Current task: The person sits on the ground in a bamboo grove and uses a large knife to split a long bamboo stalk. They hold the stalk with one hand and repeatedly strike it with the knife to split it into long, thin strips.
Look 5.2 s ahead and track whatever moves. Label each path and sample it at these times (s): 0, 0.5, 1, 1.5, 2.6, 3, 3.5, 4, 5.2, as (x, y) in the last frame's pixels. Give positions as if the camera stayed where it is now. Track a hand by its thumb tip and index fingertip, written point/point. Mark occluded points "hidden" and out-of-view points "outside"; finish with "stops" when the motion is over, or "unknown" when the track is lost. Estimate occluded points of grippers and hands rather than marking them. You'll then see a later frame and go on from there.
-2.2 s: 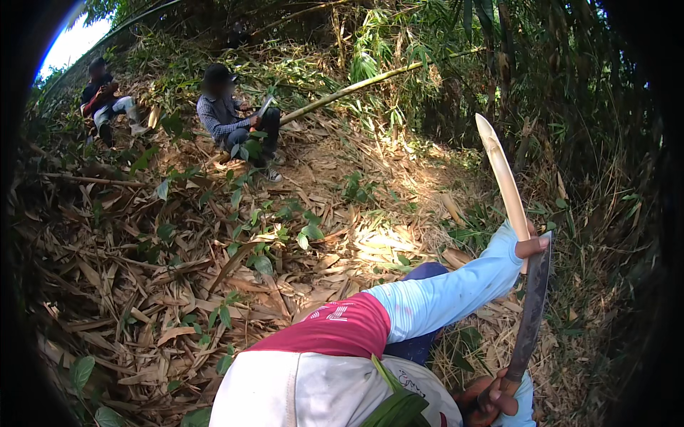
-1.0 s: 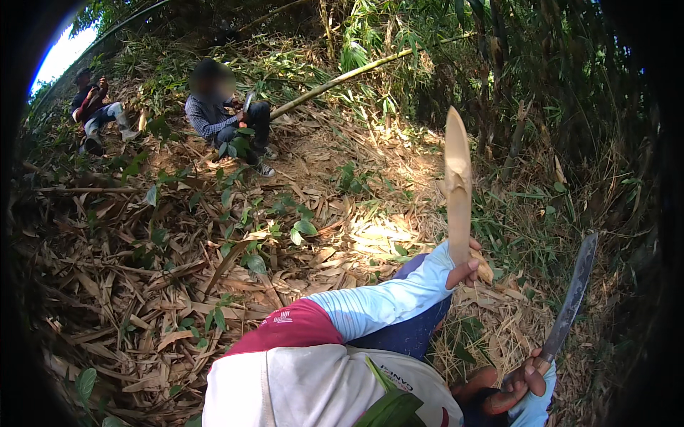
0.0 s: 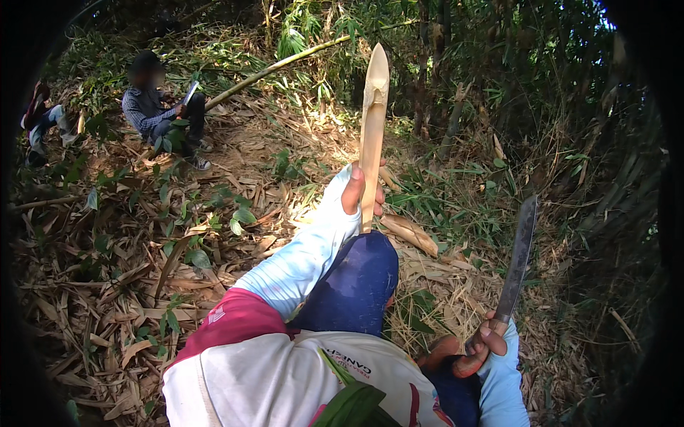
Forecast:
large knife with wooden handle: (513, 283) (511, 281) (510, 288) (510, 287) (562, 305) (532, 335) (496, 335) (487, 368) (490, 365)
short pointed bamboo strip: (371, 139) (374, 141) (353, 230) (340, 217) hidden hidden (390, 237) stops
left hand: (352, 163)/(380, 164) (360, 168)/(383, 166) (337, 233)/(361, 215) (322, 197)/(335, 179) (426, 296)/(438, 279) (457, 298)/(455, 291) (445, 311)/(444, 310) (437, 317)/(435, 315) (443, 323)/(440, 323)
right hand: (484, 330)/(490, 312) (483, 330)/(490, 312) (483, 332)/(490, 314) (483, 333)/(490, 313) (530, 332)/(542, 316) (517, 349)/(521, 340) (500, 344)/(501, 347) (490, 367)/(489, 371) (490, 369)/(490, 374)

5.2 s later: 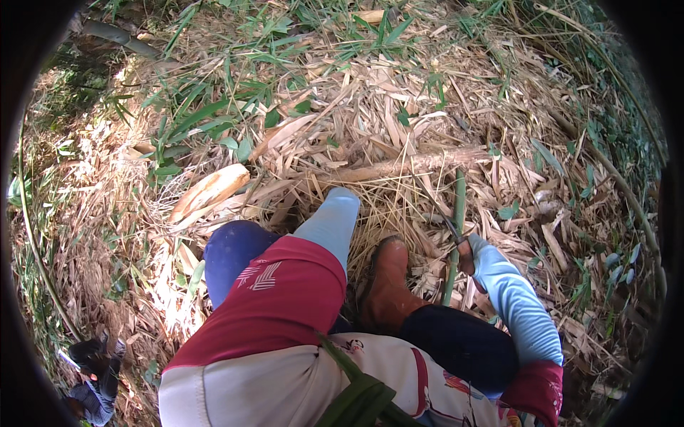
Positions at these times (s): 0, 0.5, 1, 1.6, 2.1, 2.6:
large knife with wooden handle: (451, 226) (482, 190) (560, 221) (515, 236) (505, 224) (498, 227)
left hand: (347, 208)/(346, 205) (319, 218)/(315, 214) (287, 242)/(285, 237) (320, 215)/(316, 207) (309, 211)/(301, 200) (309, 213)/(301, 208)
right hand: (455, 233)/(460, 239) (487, 202)/(485, 207) (545, 242)/(539, 241) (504, 284)/(509, 253) (496, 280)/(499, 247) (488, 286)/(493, 248)

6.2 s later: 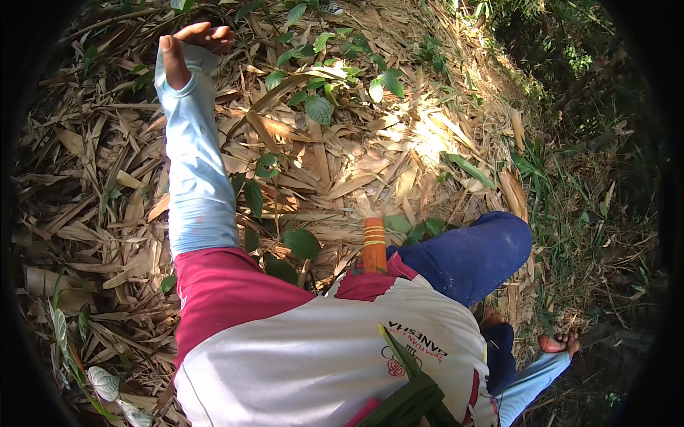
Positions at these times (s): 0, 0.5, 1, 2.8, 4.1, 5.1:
large knife with wooden handle: hidden hidden (326, 109) (538, 425) (463, 414) (610, 351)
long green bamboo piece: (489, 377) (489, 377) (489, 377) (489, 377) (448, 398) (588, 327)
left hand: (156, 50)/(207, 28) (163, 73)/(213, 37) (281, 127)/(283, 133) (468, 138)/(469, 121) (510, 280)/(522, 273) (536, 351)/(552, 332)

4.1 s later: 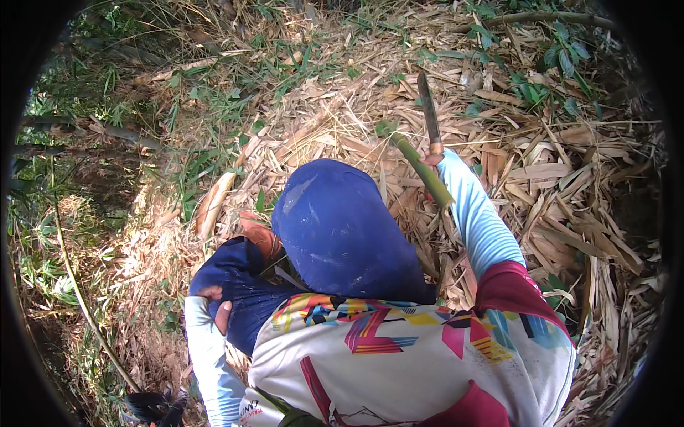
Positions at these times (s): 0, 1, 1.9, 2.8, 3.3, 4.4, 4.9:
large knife with wooden handle: (432, 126) (126, 169) (114, 204) (159, 275) (170, 279) (96, 208) (97, 205)
long green bamboo piece: (420, 169) (173, 176) (153, 239) (148, 223) (141, 233) (143, 222) (146, 217)
left hand: (226, 303)/(215, 291) (232, 265)/(214, 234) (233, 337)/(222, 324) (236, 350)/(221, 328) (229, 363)/(228, 352) (223, 352)/(211, 346) (216, 344)/(210, 342)
right hand: (418, 156)/(423, 151) (205, 228)/(215, 200) (188, 187)/(181, 186) (193, 197)/(184, 198) (198, 201)/(190, 199) (181, 194)/(171, 193) (184, 190)/(176, 189)

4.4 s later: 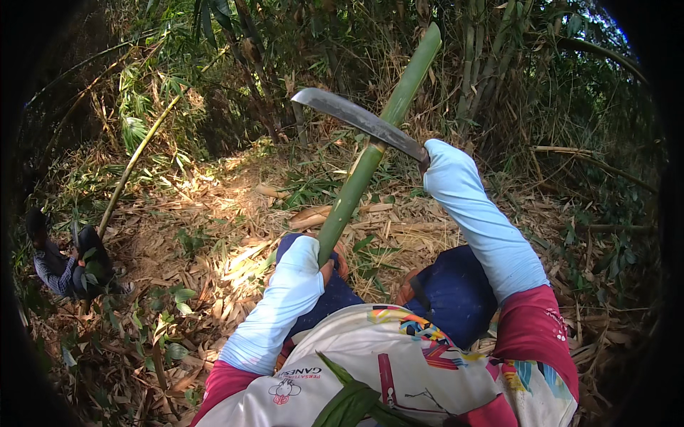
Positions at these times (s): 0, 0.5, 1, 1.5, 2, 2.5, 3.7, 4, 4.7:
large knife with wooden handle: (374, 126) (373, 126) (392, 109) (355, 183) (364, 141) (403, 100) (371, 170) (365, 173) (368, 162)
long green bamboo piece: (369, 162) (364, 163) (365, 164) (373, 176) (362, 175) (354, 175) (292, 142) (272, 151) (264, 144)
left hand: (333, 265)/(327, 255) (323, 260)/(319, 256) (322, 262)/(313, 252) (341, 267)/(338, 257) (328, 266)/(319, 259) (323, 266)/(314, 259) (347, 210)/(331, 198) (355, 205)/(341, 197) (313, 227)/(291, 213)
right hand: (424, 174)/(423, 169) (426, 175)/(423, 171) (439, 160)/(437, 154) (414, 208)/(415, 200) (419, 187)/(418, 184) (415, 156)/(422, 151) (360, 231)/(374, 214) (371, 238)/(377, 212) (393, 221)/(395, 192)

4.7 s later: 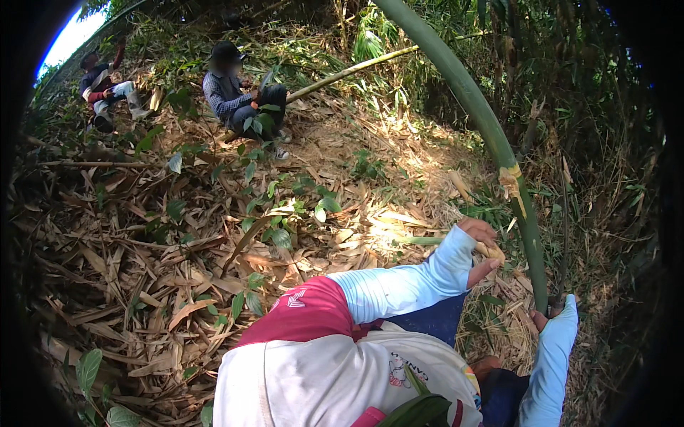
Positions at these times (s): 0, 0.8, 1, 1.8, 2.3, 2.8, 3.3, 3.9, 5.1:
large knife with wooden handle: (564, 251) (554, 273) (593, 284) (513, 256) (530, 243) (537, 232) (566, 222) (633, 271) (608, 235)
long green bamboo piece: (502, 155) (458, 259) (467, 263) (509, 260) (511, 259) (515, 261) (496, 264) (491, 257) (499, 223)
left hand: (495, 269)/(492, 242) (438, 268)/(436, 253) (450, 285)/(447, 276) (477, 301)/(477, 294) (484, 302)/(486, 295) (496, 299)/(511, 291) (458, 300)/(473, 287) (462, 292)/(466, 276) (491, 254)/(501, 236)
right hand: (535, 316)/(557, 295) (577, 305)/(578, 306) (586, 301)/(592, 296) (543, 294)/(545, 294) (546, 292)/(548, 284) (558, 298)/(559, 288) (571, 289)/(570, 283) (608, 301)/(615, 306) (577, 288)/(585, 285)

